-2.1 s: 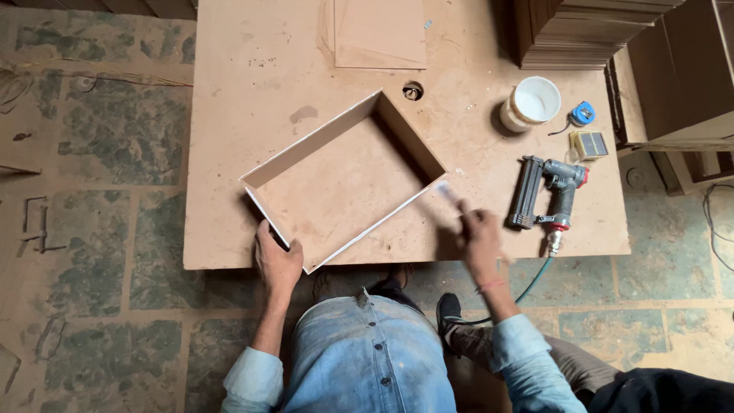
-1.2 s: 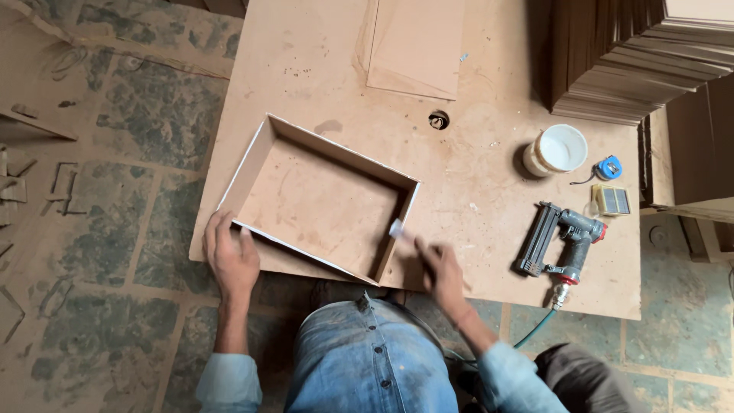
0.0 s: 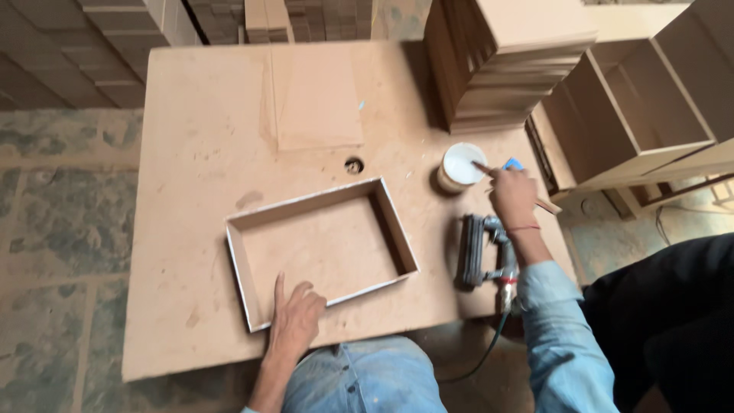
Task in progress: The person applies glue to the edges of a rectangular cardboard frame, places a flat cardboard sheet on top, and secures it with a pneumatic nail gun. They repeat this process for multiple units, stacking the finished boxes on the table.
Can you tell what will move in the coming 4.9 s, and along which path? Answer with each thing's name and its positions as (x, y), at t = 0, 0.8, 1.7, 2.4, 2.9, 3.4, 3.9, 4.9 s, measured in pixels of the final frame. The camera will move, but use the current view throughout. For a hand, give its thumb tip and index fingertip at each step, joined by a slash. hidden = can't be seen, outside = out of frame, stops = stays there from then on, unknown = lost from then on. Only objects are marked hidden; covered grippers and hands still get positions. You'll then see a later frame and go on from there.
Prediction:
rectangular cardboard box frame: (320, 252) (326, 253) hidden hidden hidden (296, 243) (284, 250) (297, 248)
flat cardboard sheet: (537, 14) (500, 5) (330, 251) (329, 241) (326, 249) (299, 233) (283, 238) (292, 239)
wooden-handled glue brush: (516, 187) (494, 170) stops
left hand: (313, 309)/(320, 305) (321, 310)/(311, 298) (311, 340)/(236, 296) (302, 314)/(244, 268) (286, 323)/(247, 295) (231, 280)/(214, 237) (300, 316)/(263, 297) (359, 305)/(331, 307)
right hand: (496, 182)/(492, 177) (483, 79)/(481, 61) (401, 183)/(400, 173) (386, 204)/(394, 180) (422, 273)/(423, 258) (368, 309)/(378, 308) (392, 234)/(394, 222) (387, 218)/(382, 212)

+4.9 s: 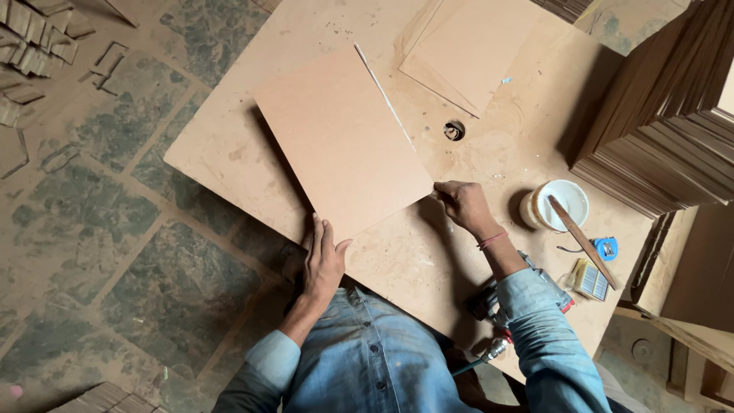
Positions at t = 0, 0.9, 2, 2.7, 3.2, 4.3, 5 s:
rectangular cardboard box frame: (341, 153) (342, 148) (341, 141) (336, 142) stops
gray and red pneumatic nail gun: (522, 301) (522, 301) (525, 287) (474, 214) (456, 198) (420, 211) (398, 221)
right hand: (435, 194)/(435, 186) (445, 194)/(438, 185) (518, 297)/(544, 313) (469, 224)/(481, 218) (454, 210)/(477, 213) (423, 224)/(441, 220) (405, 235)/(419, 229)

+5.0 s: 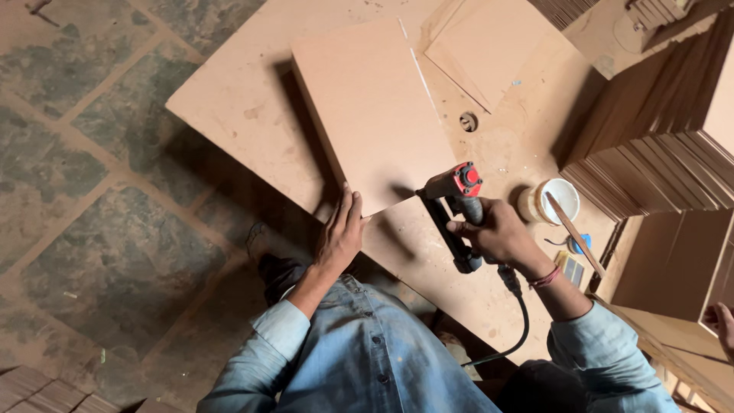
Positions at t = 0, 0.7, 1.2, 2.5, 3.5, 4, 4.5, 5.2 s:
rectangular cardboard box frame: (368, 123) (367, 124) (370, 120) (404, 136) (409, 164) (411, 166) (414, 166) (414, 172)
flat cardboard sheet: (375, 115) (373, 117) (377, 111) (411, 129) (416, 161) (416, 163) (419, 163) (419, 168)
gray and red pneumatic nail gun: (458, 211) (438, 216) (417, 224) (489, 266) (500, 259) stops
left hand: (367, 218)/(355, 193) (369, 218)/(358, 192) (355, 231)/(361, 188) (335, 100)/(342, 36) (325, 156)/(328, 131) (327, 154)/(333, 133) (318, 161)/(326, 139) (320, 167)/(328, 146)
right hand: (449, 226)/(456, 221) (430, 231)/(446, 229) (410, 239)/(423, 236) (490, 266)/(495, 276) (441, 249)/(464, 241) (444, 257)/(460, 249) (470, 182)/(489, 168) (422, 115)/(429, 110)

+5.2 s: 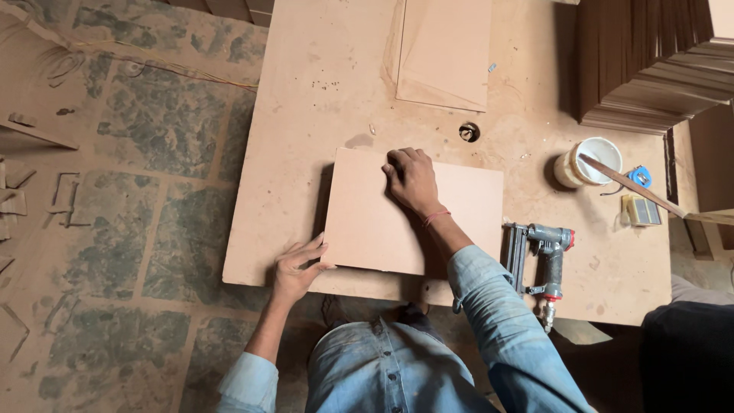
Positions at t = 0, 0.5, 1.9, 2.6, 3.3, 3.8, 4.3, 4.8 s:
rectangular cardboard box frame: (412, 220) (408, 220) (394, 215) stops
flat cardboard sheet: (414, 215) (410, 215) (397, 209) (400, 210) stops
gray and red pneumatic nail gun: (539, 256) (539, 256) (496, 313) (480, 314) (445, 310) (396, 301) (396, 301) (390, 302)
left hand: (330, 267)/(325, 246) (326, 265)/(322, 246) (317, 255)/(316, 238) (322, 258)/(318, 240) (325, 259)/(321, 241) stops
right hand: (387, 167)/(390, 158) (487, 209)/(514, 190) (486, 333)/(495, 334) (472, 338)/(480, 332) (441, 334)/(447, 322) (398, 329)/(405, 316) (396, 327)/(403, 314) (392, 329)/(397, 309)

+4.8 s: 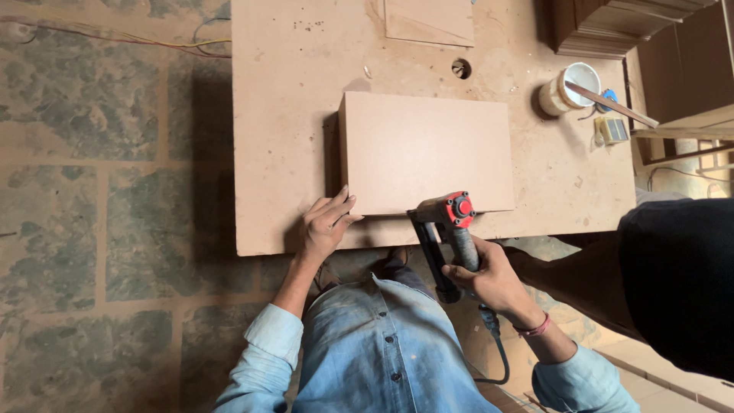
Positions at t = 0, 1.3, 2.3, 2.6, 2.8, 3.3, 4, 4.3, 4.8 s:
rectangular cardboard box frame: (424, 159) (424, 157) (397, 127) (403, 124) (404, 126) (403, 124) (407, 124) stops
flat cardboard sheet: (430, 155) (431, 153) (401, 121) (407, 120) (408, 121) (406, 120) (411, 118) stops
gray and red pneumatic nail gun: (448, 241) (410, 236) (522, 191) (504, 228) (500, 234) (498, 235) (462, 232) (461, 233) (435, 234)
left hand: (355, 215)/(352, 197) (353, 214)/(357, 195) (385, 214)/(369, 191) (429, 205)/(432, 190) (428, 206)/(431, 191) (423, 203)/(429, 192) (390, 208)/(392, 195) (388, 205)/(394, 194) (374, 210)/(376, 197)
right hand: (447, 268)/(446, 250) (412, 265)/(417, 256) (511, 212)/(512, 192) (496, 250)/(500, 244) (492, 257)/(501, 255) (488, 255)/(496, 255) (456, 257)/(465, 254) (454, 258)/(461, 253) (431, 261)/(439, 257)

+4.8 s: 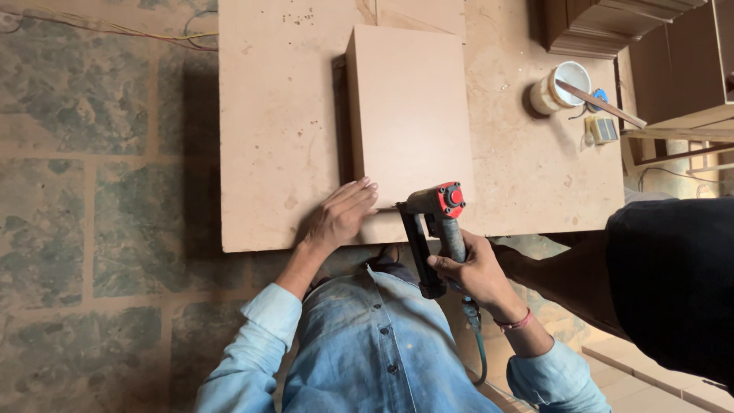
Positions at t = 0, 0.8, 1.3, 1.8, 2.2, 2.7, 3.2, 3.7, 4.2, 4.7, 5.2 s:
rectangular cardboard box frame: (408, 122) (412, 122) (409, 121) (420, 125) (418, 114) (395, 126) (406, 150) (407, 148) (406, 150) (415, 149) (414, 148)
flat cardboard sheet: (414, 117) (417, 119) (415, 117) (424, 121) (422, 109) (398, 120) (408, 146) (408, 145) (408, 145) (418, 144) (417, 144)
gray and red pneumatic nail gun: (435, 233) (423, 235) (412, 233) (433, 245) (450, 226) (468, 230) (541, 223) (524, 231) (520, 233) (485, 230) (483, 231)
left hand: (373, 209)/(374, 196) (352, 222)/(375, 199) (347, 220)/(376, 197) (395, 90)/(399, 57) (372, 91)/(361, 68) (335, 118)/(319, 75) (451, 211)/(455, 191) (451, 198)/(460, 189) (443, 197)/(455, 190) (424, 199)/(434, 192) (421, 199)/(430, 193)
right hand: (430, 261)/(438, 256) (418, 262)/(424, 252) (407, 259)/(415, 251) (422, 265)/(429, 262) (445, 245)/(448, 238) (458, 245)/(462, 240) (533, 243)/(534, 237) (515, 252)/(525, 253) (508, 253)/(519, 254) (477, 253)/(486, 252) (474, 254)/(484, 252)

